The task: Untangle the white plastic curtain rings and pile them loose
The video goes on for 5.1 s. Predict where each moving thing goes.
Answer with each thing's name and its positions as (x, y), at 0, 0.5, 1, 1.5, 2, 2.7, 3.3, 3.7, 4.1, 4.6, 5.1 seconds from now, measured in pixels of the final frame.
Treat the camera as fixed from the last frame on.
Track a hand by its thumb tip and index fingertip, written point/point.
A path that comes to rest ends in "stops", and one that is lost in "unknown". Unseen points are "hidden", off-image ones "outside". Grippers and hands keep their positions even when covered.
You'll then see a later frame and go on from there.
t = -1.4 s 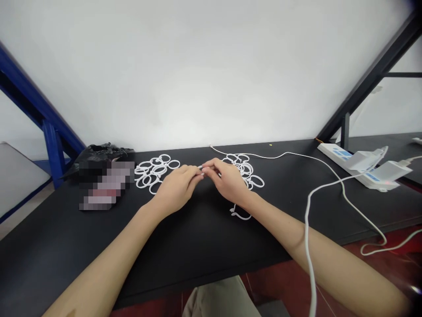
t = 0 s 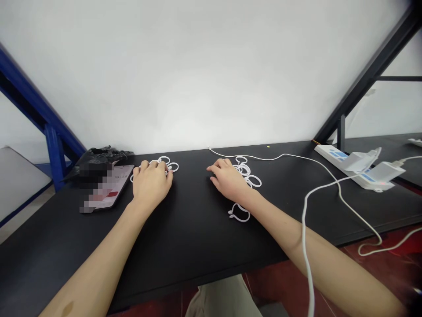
white plastic curtain ring: hidden (212, 169) (199, 175) (199, 179) (158, 160) hidden hidden hidden hidden hidden hidden
white plastic curtain ring: hidden hidden hidden hidden (214, 171) (197, 172) (199, 175) (160, 165) hidden hidden hidden
white plastic curtain ring: hidden hidden hidden hidden hidden hidden hidden (224, 181) (206, 178) (201, 173) (203, 177)
left hand: (172, 170)/(167, 172) (187, 171)/(186, 173) (202, 184)/(201, 167) (204, 184)/(203, 174) (171, 167)/(165, 155) (199, 180)/(197, 183) (203, 181)/(199, 187) (167, 165)/(161, 167) (204, 186)/(204, 188) (203, 181)/(201, 183) (205, 183)/(203, 186)
right hand: (214, 176)/(208, 169) (216, 171)/(209, 165) (201, 174)/(197, 171) (202, 172)/(201, 176) (212, 178)/(213, 174) (204, 173)/(199, 169) (204, 172)/(201, 173) (218, 166)/(221, 170) (209, 180)/(203, 178) (203, 171)/(202, 166) (202, 168)/(207, 174)

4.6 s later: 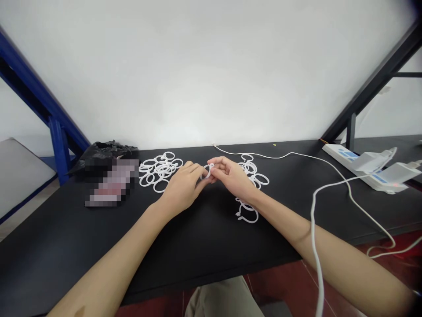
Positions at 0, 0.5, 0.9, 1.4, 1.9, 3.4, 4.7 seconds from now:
white plastic curtain ring: (208, 171) (210, 175) (180, 158) hidden hidden hidden hidden
white plastic curtain ring: hidden hidden hidden hidden (221, 179) (216, 187) (212, 179)
left hand: (210, 179)/(208, 181) (212, 181)/(209, 184) (184, 163)/(180, 166) (191, 168)/(189, 169) (209, 180)/(209, 172) (210, 190)/(211, 186) (207, 177)/(208, 175)
right hand: (210, 168)/(208, 164) (209, 166)/(214, 172) (226, 164)/(231, 159) (234, 167)/(226, 164) (220, 166)/(209, 166) (213, 177)/(212, 175) (212, 174)/(212, 176)

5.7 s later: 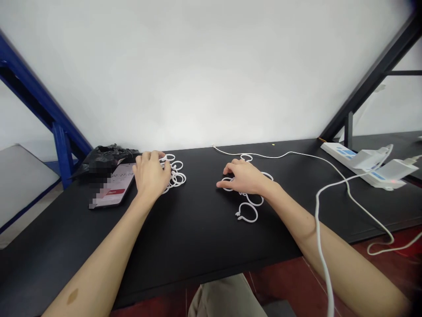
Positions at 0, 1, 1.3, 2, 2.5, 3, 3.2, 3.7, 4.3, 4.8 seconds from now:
white plastic curtain ring: (228, 184) (219, 187) (220, 186) (217, 178) (207, 164) (206, 163) (207, 162) (204, 165) stops
white plastic curtain ring: hidden hidden hidden hidden (205, 168) (198, 168) (192, 168) (197, 163) (197, 159) (189, 158)
left hand: (167, 160)/(164, 157) (216, 192)/(219, 192) (219, 192)/(218, 185) (220, 177)/(218, 180) (208, 166)/(203, 173) (206, 165)/(203, 173) (194, 157)/(193, 168) (201, 166)/(202, 175) (203, 160)/(204, 171) (198, 159)/(198, 170)
right hand: (217, 182)/(225, 175) (214, 175)/(215, 180) (217, 161)/(218, 167) (216, 162)/(212, 159) (205, 178)/(205, 158) (211, 171)/(208, 156) (212, 171)/(209, 156) (208, 174)/(205, 174) (211, 166)/(212, 164) (212, 167)/(213, 167)

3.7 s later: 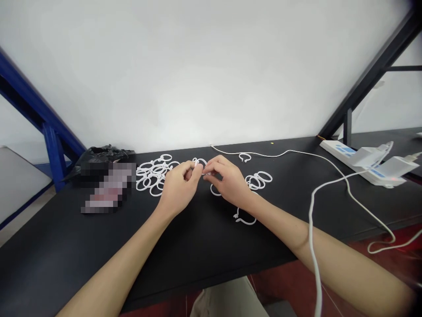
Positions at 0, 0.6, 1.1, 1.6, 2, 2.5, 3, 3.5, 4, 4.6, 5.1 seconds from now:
white plastic curtain ring: (201, 166) (201, 162) (201, 165) (160, 160) hidden hidden hidden hidden hidden hidden hidden
white plastic curtain ring: (194, 164) (194, 160) (186, 158) (192, 167) (198, 174) (194, 176) (199, 172) (182, 164) hidden hidden hidden
white plastic curtain ring: (217, 188) (217, 188) (217, 188) (217, 188) (217, 188) (217, 188) (217, 188) (217, 188) (215, 182) (200, 175) (203, 177)
left hand: (199, 166)/(200, 176) (200, 160)/(202, 172) (195, 159)/(196, 171) (169, 164)/(163, 168) (196, 161)/(190, 179) (197, 158)/(192, 175) (205, 176)/(206, 163) (186, 167)/(183, 156) (198, 170)/(196, 163) (200, 164)/(203, 169) (213, 178)/(212, 172)
right hand: (206, 175)/(203, 174) (208, 166)/(210, 164) (209, 167)/(211, 167) (207, 175)/(205, 176) (204, 176)/(197, 160) (202, 176)/(200, 176) (211, 169)/(208, 173) (203, 187)/(206, 172) (206, 187)/(206, 177) (204, 176)/(205, 172) (209, 168)/(210, 174)

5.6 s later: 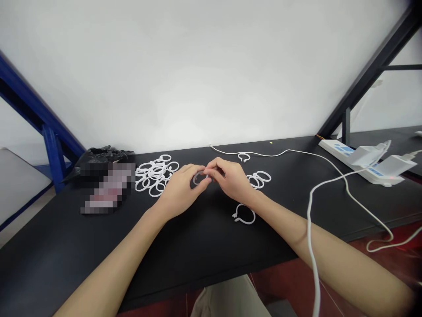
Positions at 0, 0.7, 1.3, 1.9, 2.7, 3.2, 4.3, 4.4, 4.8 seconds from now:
white plastic curtain ring: (199, 178) (188, 181) (181, 183) hidden hidden hidden hidden hidden hidden
white plastic curtain ring: (245, 213) (245, 213) (245, 214) (203, 170) (209, 177) (202, 168) (211, 182) (206, 176) (183, 185)
white plastic curtain ring: (244, 157) (244, 157) (244, 157) (244, 157) (244, 157) (243, 157) (219, 165) (217, 167) (207, 172)
left hand: (207, 177)/(207, 171) (202, 178)/(202, 171) (241, 223)/(241, 211) (202, 174)/(200, 180) (198, 177)/(204, 171) (194, 172)/(201, 169) (203, 184)/(210, 180) (199, 178)/(204, 175) (181, 168)/(178, 160)
right hand: (205, 169)/(207, 172) (210, 171)/(212, 175) (214, 158)/(212, 168) (213, 160)/(215, 170) (210, 171)/(206, 171) (233, 159)/(239, 155) (222, 162)/(224, 164) (221, 162)/(223, 166) (210, 168)/(214, 172)

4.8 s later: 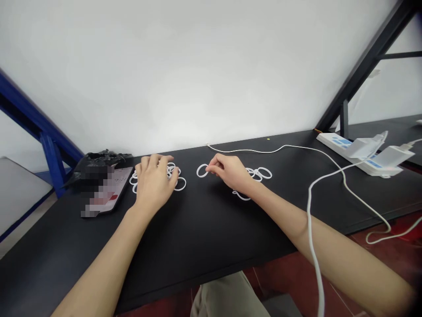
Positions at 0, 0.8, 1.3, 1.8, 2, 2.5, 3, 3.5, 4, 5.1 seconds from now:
white plastic curtain ring: (202, 171) (179, 169) hidden hidden hidden hidden hidden hidden hidden hidden
white plastic curtain ring: (243, 193) (243, 193) (239, 192) (216, 182) (208, 183) (197, 174) (168, 165) hidden hidden hidden
white plastic curtain ring: hidden hidden (223, 173) (224, 169) (223, 172) (224, 174) (220, 176) (210, 186) (205, 181) (199, 185)
left hand: (177, 168)/(174, 160) (184, 173)/(180, 161) (230, 202)/(233, 192) (207, 186)/(210, 180) (205, 182)/(207, 174) (194, 171)/(193, 166) (173, 166)/(173, 161) (213, 194)/(214, 190) (202, 183)/(202, 187) (201, 187)/(203, 181)
right hand: (206, 167)/(211, 170) (215, 162)/(220, 163) (230, 134)/(220, 147) (214, 166)/(222, 167) (214, 174)/(220, 169) (218, 172)/(226, 170) (218, 173)/(221, 175) (207, 174)/(203, 171) (206, 174)/(203, 176) (210, 182)/(214, 180)

